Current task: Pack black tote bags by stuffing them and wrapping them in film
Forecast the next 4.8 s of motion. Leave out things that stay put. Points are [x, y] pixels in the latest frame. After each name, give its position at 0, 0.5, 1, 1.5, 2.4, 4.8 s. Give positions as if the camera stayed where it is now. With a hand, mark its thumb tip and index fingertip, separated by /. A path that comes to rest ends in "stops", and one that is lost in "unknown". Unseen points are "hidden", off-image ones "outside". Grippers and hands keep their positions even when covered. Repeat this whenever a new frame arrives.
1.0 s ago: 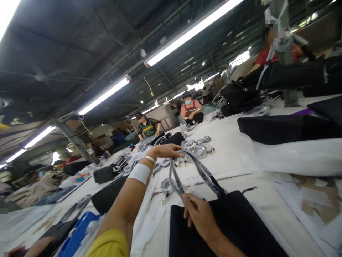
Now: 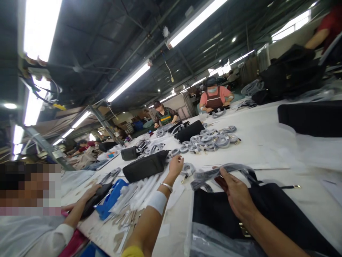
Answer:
black tote bag with grey wrapped handles: [256, 230] [254, 227] [260, 245] [260, 242] [248, 213] outside
coiled grey wrapped strap: [187, 170] [189, 165] [207, 175] [207, 178] [216, 176] [218, 173]
left hand: [185, 158]/[184, 157] [194, 168]/[192, 166] [219, 170]/[220, 173] [222, 169]/[221, 176] [216, 180]/[213, 176] [221, 178]/[216, 171]
right hand: [220, 169]/[216, 170] [217, 170]/[212, 174] [222, 166]/[222, 181] [221, 168]/[219, 177] [217, 171]/[213, 171] outside

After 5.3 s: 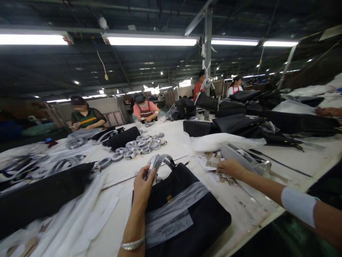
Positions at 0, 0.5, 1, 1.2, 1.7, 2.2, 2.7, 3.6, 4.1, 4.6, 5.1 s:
black tote bag with grey wrapped handles: [179, 213] [182, 217] [184, 217] [176, 218] [171, 206] [173, 208] [174, 210] stops
coiled grey wrapped strap: [154, 165] [152, 167] [157, 168] [159, 168] [164, 168] [166, 167] [164, 169] [156, 171] [155, 171] [160, 171] [163, 170]
white and brown cardboard strip: [212, 168] [181, 168] [157, 171] [151, 169] [155, 169] [158, 169] [160, 174] [158, 175] [159, 175] [158, 176] [160, 172]
left hand: [155, 168]/[152, 166] [151, 168]/[151, 166] [154, 171]/[155, 165] [156, 172]/[157, 166] [158, 173]/[162, 168] [163, 180]/[162, 168] [165, 179]/[157, 163] [154, 173]/[154, 170] [153, 173]/[152, 171] [157, 175]/[154, 169] [159, 176]/[160, 171]
right hand: [217, 170]/[220, 171] [186, 172]/[187, 174] [158, 174]/[157, 175] [156, 173]/[154, 173] [161, 174]/[157, 174] [163, 171]/[159, 172] [163, 173]/[160, 171] [166, 172]/[160, 173] [166, 172]/[161, 171] [161, 176]/[158, 172] [161, 175]/[162, 173]

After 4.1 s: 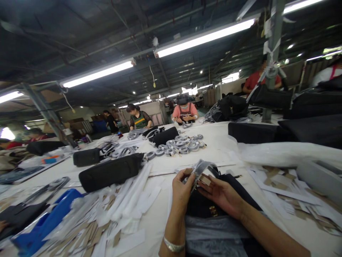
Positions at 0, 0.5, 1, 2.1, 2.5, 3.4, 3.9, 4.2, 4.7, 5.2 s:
black tote bag with grey wrapped handles: [219, 227] [217, 224] [218, 224] [217, 224] [223, 230] [222, 220] [221, 219] [221, 223] [219, 230] [216, 222]
coiled grey wrapped strap: [197, 173] [202, 174] [204, 174] [202, 173] [196, 172] [198, 172] [199, 173] [199, 172] [202, 173] [200, 176]
piece of clear tape: hidden hidden hidden hidden hidden hidden outside outside [204, 177] [204, 178]
left hand: [194, 174]/[193, 172] [199, 178]/[195, 171] [200, 179]/[201, 174] [202, 178]/[200, 170] [200, 177]/[193, 170] [204, 179]/[196, 171] [205, 180]/[197, 172] [205, 179]/[198, 172] [203, 180]/[197, 170] [204, 183]/[198, 170]
right hand: [209, 177]/[202, 174] [203, 180]/[199, 175] [203, 179]/[203, 177] [204, 178]/[202, 173] [232, 180]/[228, 171] outside outside outside [205, 178]/[205, 182] [206, 182]/[209, 188]

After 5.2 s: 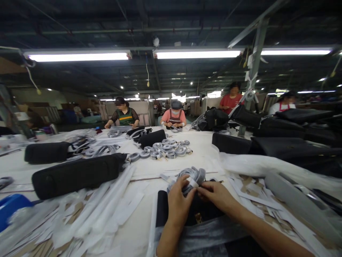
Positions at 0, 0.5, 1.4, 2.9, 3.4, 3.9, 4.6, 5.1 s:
black tote bag with grey wrapped handles: [203, 230] [202, 226] [217, 222] [201, 222] stops
coiled grey wrapped strap: [188, 181] [190, 179] [189, 166] [181, 168] stops
white and brown cardboard strip: [192, 183] [193, 183] [190, 163] hidden hidden hidden hidden hidden
small clear sleeve with brown card: hidden hidden hidden hidden hidden [126, 161] [186, 172] [190, 186]
small clear sleeve with brown card: hidden hidden hidden hidden hidden hidden [164, 154] [166, 168]
left hand: [194, 189]/[189, 176] [194, 188]/[192, 180] [189, 165]/[192, 153] [137, 214]/[140, 212] [118, 193]/[116, 197] [127, 155]/[127, 163] [169, 145]/[168, 152] [171, 178]/[172, 180]
right hand: [196, 188]/[197, 194] [197, 187]/[194, 182] [227, 195]/[219, 189] unknown

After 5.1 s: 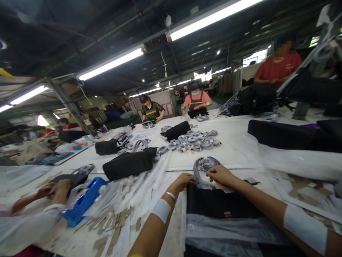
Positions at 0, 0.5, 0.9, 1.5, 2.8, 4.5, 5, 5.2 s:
black tote bag with grey wrapped handles: [232, 227] [232, 227] [232, 227] [232, 227] [232, 227] [240, 223] [235, 219] [234, 212]
small clear sleeve with brown card: [218, 184] [218, 186] [220, 188] [203, 189] [247, 180] [234, 166] [218, 182] [217, 181]
small clear sleeve with brown card: [191, 168] [194, 174] [191, 174] [187, 175] [178, 194] [184, 193] stops
left hand: [197, 174]/[198, 176] [199, 172]/[199, 171] [204, 174]/[203, 174] [186, 175]/[187, 172] [175, 191]/[175, 183] [247, 227]/[247, 207] [223, 192]/[222, 189] [224, 197]/[222, 190]
right hand: [207, 174]/[209, 180] [207, 174]/[207, 179] [203, 173]/[203, 179] [210, 184]/[202, 181] [245, 193]/[239, 184] [236, 171]/[234, 175] [219, 181]/[213, 177] [223, 185]/[216, 183]

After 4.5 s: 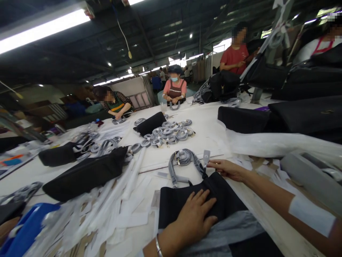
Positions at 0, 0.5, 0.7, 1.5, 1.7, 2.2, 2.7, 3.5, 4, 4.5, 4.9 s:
black tote bag with grey wrapped handles: [211, 225] [207, 221] [205, 213] [203, 192] [207, 203] [202, 217] [200, 238] hidden hidden hidden hidden
small clear sleeve with brown card: [206, 158] [191, 178] [191, 176] hidden hidden hidden [191, 173] [184, 163] [187, 163] [190, 165] [190, 168]
left hand: [218, 223]/[217, 200] [196, 188]/[196, 183] [197, 192]/[196, 184] [195, 190]/[194, 185] [199, 194]/[198, 190] [200, 196]/[199, 193] [201, 197]/[199, 190] [189, 167]/[190, 165] [190, 164]/[193, 166] [194, 170]/[195, 175] [193, 173]/[196, 176]
right hand: [208, 163]/[206, 166] [192, 176]/[187, 172] [196, 179]/[190, 178] [203, 184]/[197, 186] [195, 178]/[192, 183] [178, 181]/[180, 176] [188, 171]/[186, 168] [195, 180]/[190, 169] [189, 174]/[190, 179] [192, 175]/[192, 179] [191, 162]/[188, 162]

